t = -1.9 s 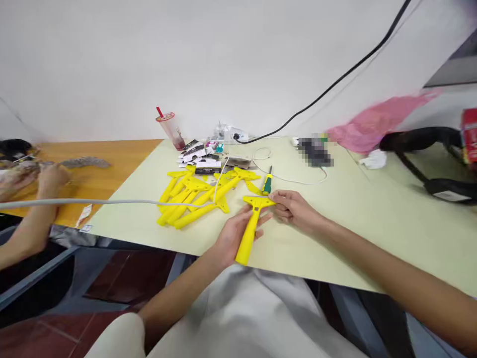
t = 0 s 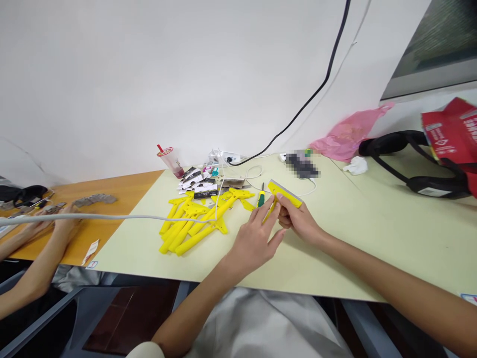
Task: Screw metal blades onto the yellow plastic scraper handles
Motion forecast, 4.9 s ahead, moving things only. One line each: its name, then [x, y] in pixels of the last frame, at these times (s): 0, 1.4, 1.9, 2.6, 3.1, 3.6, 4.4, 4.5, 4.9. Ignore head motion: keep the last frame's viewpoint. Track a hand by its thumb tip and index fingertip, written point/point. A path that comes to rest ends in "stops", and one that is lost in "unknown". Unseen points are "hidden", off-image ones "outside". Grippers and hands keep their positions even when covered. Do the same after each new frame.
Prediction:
yellow plastic scraper handle: [280, 203] [275, 246] [274, 246] [273, 249] [275, 250] [278, 251] [287, 247] stops
thin metal blade: [287, 190] [266, 211] [266, 211] [268, 212] [269, 213] [268, 213] [267, 211] stops
left hand: [290, 233]/[287, 209] [230, 208]/[230, 210] [230, 208]/[229, 209] [258, 217]/[256, 218] [258, 222]/[260, 213] [257, 225]/[264, 215] [258, 208]/[258, 213] [250, 205]/[246, 211] [238, 205]/[235, 210]
right hand: [275, 193]/[286, 211] [257, 221]/[267, 233] [256, 222]/[266, 233] [255, 224]/[264, 235] [255, 226]/[264, 237] [256, 227]/[266, 238] [260, 222]/[269, 230] stops

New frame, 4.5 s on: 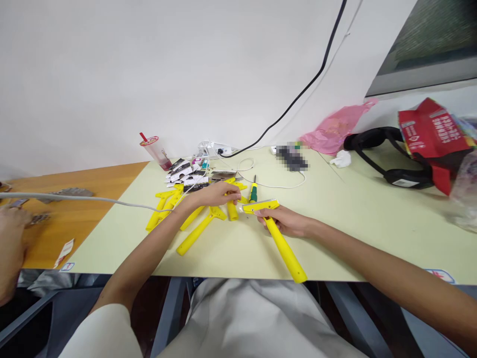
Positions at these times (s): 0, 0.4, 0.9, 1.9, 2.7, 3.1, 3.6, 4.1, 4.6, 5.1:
left hand: [244, 197]/[239, 204] [231, 197]/[227, 203] [222, 201]/[222, 204] [270, 208]/[268, 207] [271, 213]/[277, 201] [264, 201]/[260, 202] [266, 204]/[261, 207] [266, 204]/[261, 207] [261, 212]/[261, 208] [263, 211]/[264, 206]

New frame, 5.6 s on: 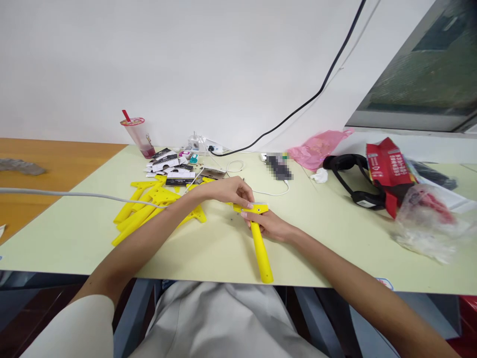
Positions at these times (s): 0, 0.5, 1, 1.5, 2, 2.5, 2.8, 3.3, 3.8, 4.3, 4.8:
yellow plastic scraper handle: [259, 239] [260, 216] [258, 211] [255, 202] [247, 200] [214, 194] [219, 200] [224, 205] [223, 205] [224, 207] [227, 210]
thin metal blade: [253, 203] [274, 187] [271, 189] [269, 189] [261, 182] [255, 192] [258, 191] [265, 192] stops
left hand: [251, 210]/[252, 207] [268, 207]/[269, 192] [258, 216]/[271, 199] [248, 212]/[268, 198] [252, 208]/[261, 190] [224, 188]/[220, 172] [229, 194]/[227, 178] [232, 199]/[231, 183] [231, 199]/[228, 183] [232, 200]/[230, 184] [236, 204]/[236, 189]
right hand: [241, 214]/[249, 223] [259, 190]/[263, 200] [255, 197]/[260, 203] [254, 207]/[260, 206] [253, 204]/[257, 200] [258, 205]/[255, 188] [260, 198]/[261, 185] [263, 202]/[267, 185] [264, 187]/[272, 186] [262, 192]/[268, 187] [262, 186]/[261, 188]

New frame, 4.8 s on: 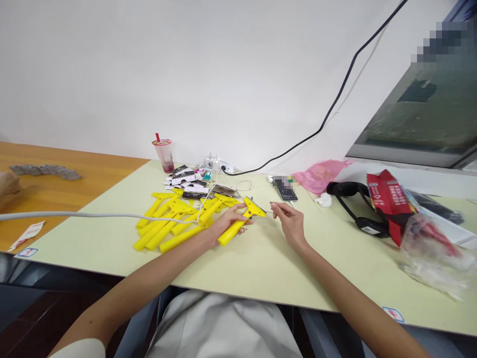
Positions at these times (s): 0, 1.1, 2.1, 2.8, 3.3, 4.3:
yellow plastic scraper handle: [238, 224] [241, 231] [243, 233] [242, 234] [238, 224] [240, 225]
thin metal blade: [271, 211] [265, 214] [265, 216] [265, 218] [214, 189] hidden
left hand: [248, 219]/[246, 205] [254, 229]/[254, 216] [254, 230]/[256, 217] [254, 232]/[255, 217] [245, 218]/[243, 206] [247, 221]/[246, 207]
right hand: [272, 204]/[270, 206] [263, 213]/[258, 212] [260, 218]/[261, 216] [259, 218]/[263, 218] [221, 196]/[219, 197] [214, 200]/[212, 202]

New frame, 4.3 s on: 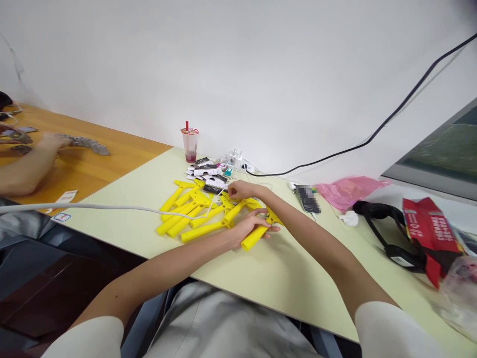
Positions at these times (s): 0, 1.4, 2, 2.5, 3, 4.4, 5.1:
yellow plastic scraper handle: [261, 228] [239, 204] [235, 200] [236, 200] [236, 201] [243, 204] [243, 205]
left hand: [270, 226]/[269, 211] [248, 198]/[241, 187] [243, 194]/[235, 181] [245, 194]/[237, 181] [245, 193]/[237, 181] [252, 200]/[247, 187] [253, 201]/[249, 187]
right hand: [234, 197]/[232, 198] [285, 190]/[286, 189] [273, 200]/[274, 198] [262, 205]/[263, 205] [255, 202]/[259, 202] [261, 191]/[261, 190] [261, 193]/[262, 192]

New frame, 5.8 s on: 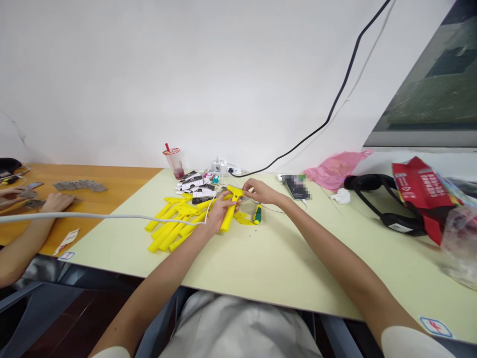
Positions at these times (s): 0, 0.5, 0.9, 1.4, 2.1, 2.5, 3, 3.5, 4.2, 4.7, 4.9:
left hand: [237, 203]/[232, 192] [244, 212]/[241, 195] [245, 217]/[246, 200] [244, 209]/[240, 197] [235, 201]/[229, 190] stops
right hand: [244, 192]/[245, 192] [250, 208]/[250, 206] [247, 203]/[247, 202] [245, 196]/[243, 196] [253, 209]/[251, 208] [251, 199]/[248, 200] [245, 201]/[242, 201] [253, 206]/[251, 206] stops

